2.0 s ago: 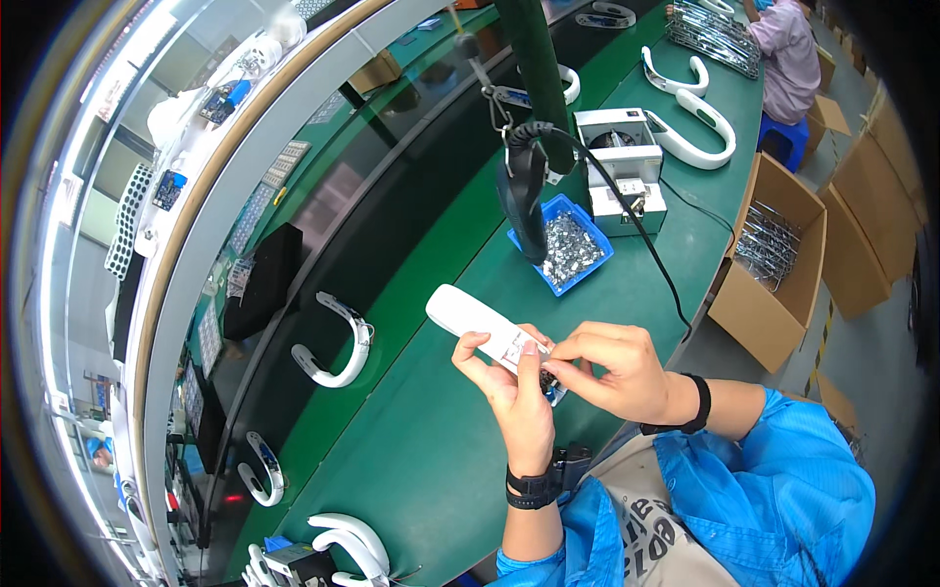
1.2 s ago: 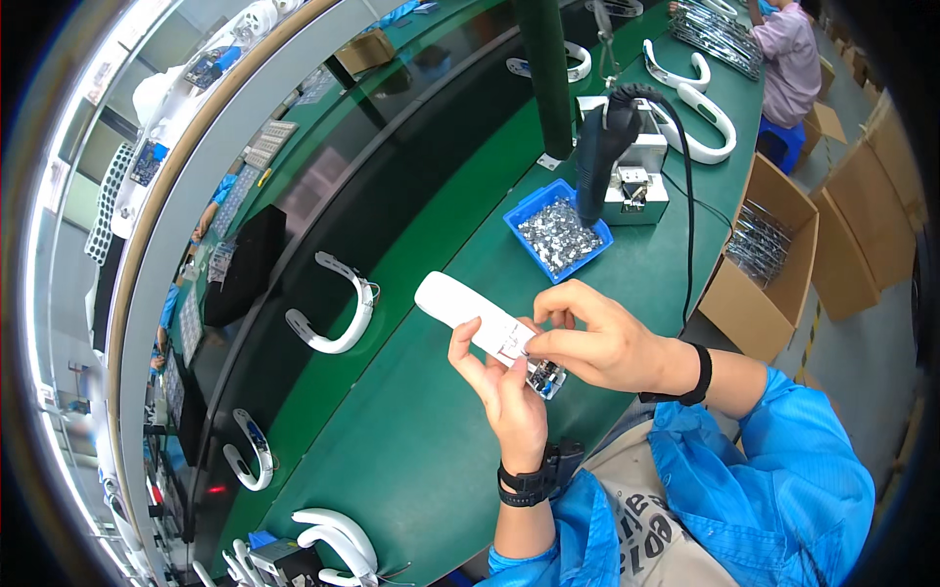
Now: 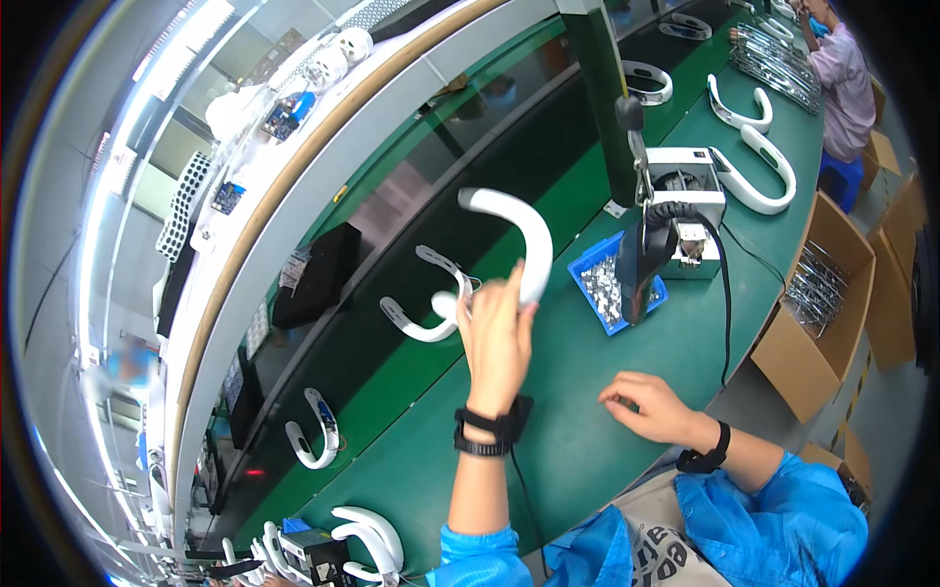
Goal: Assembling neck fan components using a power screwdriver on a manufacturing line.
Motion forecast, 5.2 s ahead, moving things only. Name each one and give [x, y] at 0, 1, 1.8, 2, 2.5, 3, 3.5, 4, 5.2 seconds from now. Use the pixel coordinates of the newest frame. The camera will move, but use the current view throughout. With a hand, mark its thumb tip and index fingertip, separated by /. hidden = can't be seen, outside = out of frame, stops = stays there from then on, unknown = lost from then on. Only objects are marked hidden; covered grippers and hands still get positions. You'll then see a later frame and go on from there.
white neck fan housing: [535, 242] [558, 205] stops
white neck fan housing: [438, 329] [447, 365] [547, 388] [548, 386] [548, 384] [556, 380] [561, 380] [555, 396] [556, 393]
black power screwdriver: [643, 261] [643, 261] [643, 261] [643, 261] [643, 261] [643, 261] [643, 261] [643, 261] [733, 180]
left hand: [529, 308]/[516, 267] [419, 408]/[414, 387] [551, 398]/[545, 363] [551, 396]/[557, 368] [550, 403]/[548, 364] [581, 414]/[553, 357] [577, 412]/[548, 358] [570, 415]/[539, 369] [578, 407]/[555, 367]
right hand: [614, 407]/[604, 401] [638, 327]/[637, 322] [633, 301]/[638, 299] [640, 291]/[641, 288] [621, 394]/[617, 387] [592, 400]/[597, 403] [586, 405]/[596, 404] [618, 386]/[619, 367] [737, 178]/[683, 181]

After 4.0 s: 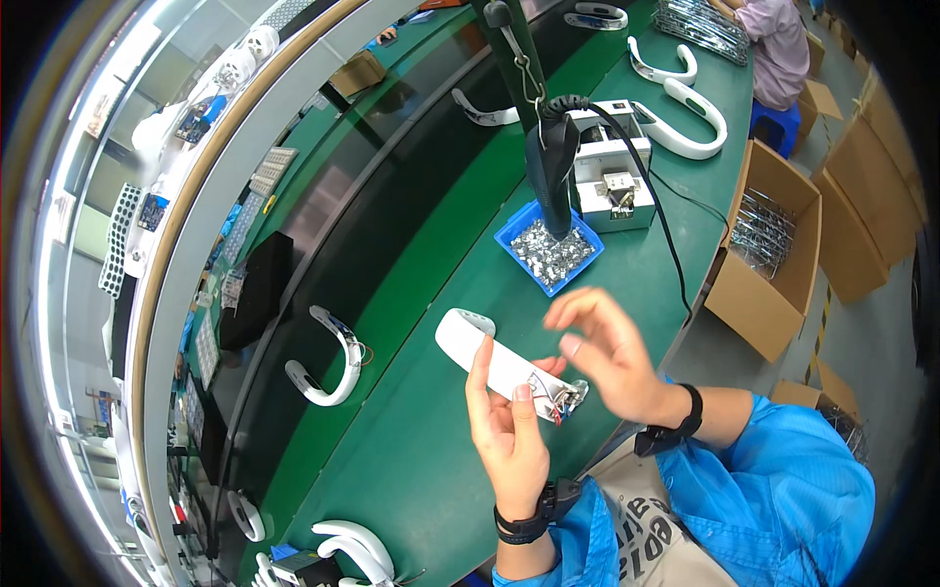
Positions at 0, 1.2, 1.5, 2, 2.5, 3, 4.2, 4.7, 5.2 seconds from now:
white neck fan housing: [502, 367] [503, 364] [514, 356] [484, 326] [474, 310] hidden [533, 346] [530, 339] [523, 335]
black power screwdriver: [551, 170] [624, 122] [637, 134] [679, 215] [614, 249] [561, 303] [645, 136] [756, 222] [695, 254]
left hand: [521, 383]/[480, 342] [527, 373]/[495, 336] [533, 365]/[503, 327] [532, 367]/[499, 327] [544, 359]/[534, 344] [533, 368]/[526, 361] [566, 372]/[517, 315] [575, 368]/[523, 320] [566, 383]/[521, 321]
right hand: [565, 344]/[562, 324] [657, 115]/[602, 131] [678, 113]/[608, 146] [772, 204]/[542, 292] [718, 250]/[483, 261] [655, 289]/[441, 302] [683, 120]/[613, 145] [840, 242]/[665, 231] [804, 249]/[609, 276]

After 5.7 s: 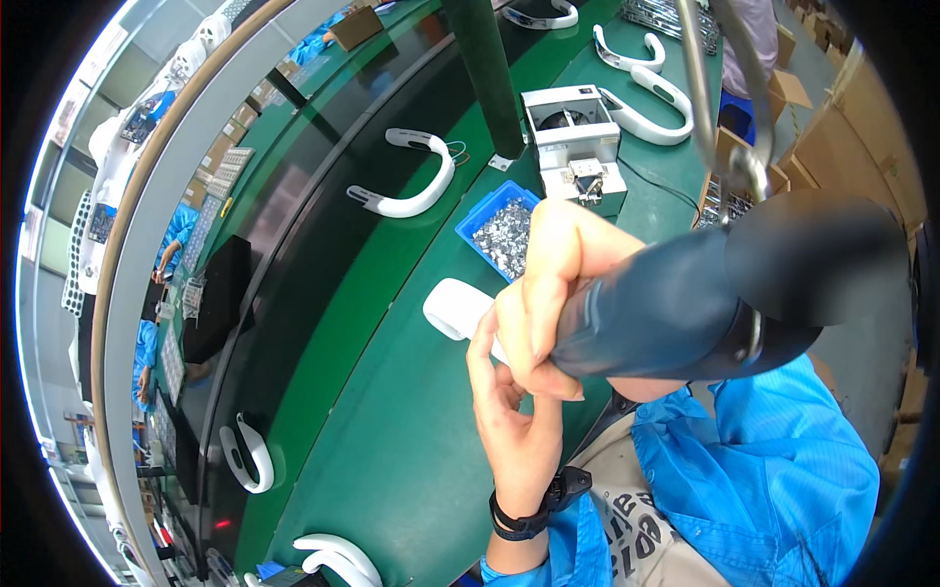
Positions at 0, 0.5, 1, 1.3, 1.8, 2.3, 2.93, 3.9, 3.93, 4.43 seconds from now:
white neck fan housing: [463, 311] [453, 316] [505, 348] [511, 325] [521, 306] [528, 288] [530, 290] [499, 320] [493, 322] [436, 354]
white neck fan housing: [435, 192] [435, 192] [435, 192] [435, 192] [435, 192] [447, 117] [404, 463] [416, 487] stops
black power screwdriver: [683, 311] [568, 258] [603, 210] [530, 167] stops
left hand: [550, 372]/[492, 319] [534, 368]/[486, 317] [494, 379]/[483, 311] [493, 351]/[500, 297] [402, 188]/[401, 159] [463, 175]/[454, 166] [427, 504]/[408, 494] [510, 339]/[514, 298] [506, 342]/[506, 300] [457, 369]/[440, 324]
right hand: [695, 286]/[563, 305] [724, 323]/[482, 342] [623, 297]/[619, 197] [551, 403]/[554, 335] [579, 371]/[573, 322] [592, 367]/[572, 315] [574, 368]/[557, 311] [561, 388]/[573, 373] [565, 384]/[573, 369] [525, 406]/[522, 416]

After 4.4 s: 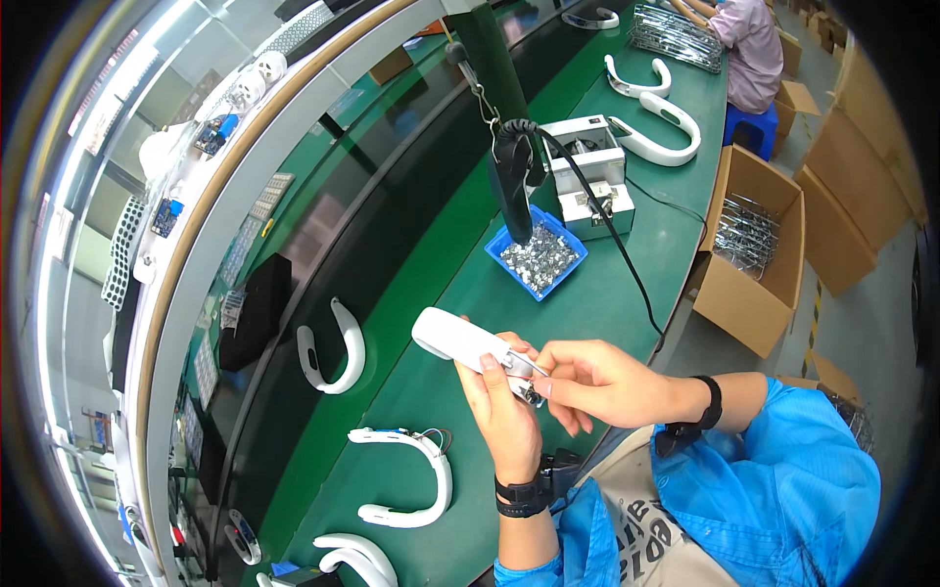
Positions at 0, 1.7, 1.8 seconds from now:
white neck fan housing: [467, 342] [475, 315] [476, 314]
left hand: [484, 354]/[471, 321] [502, 331]/[484, 301] [503, 331]/[484, 301]
right hand: [541, 385]/[539, 396] [541, 350]/[527, 338] [540, 348]/[527, 334]

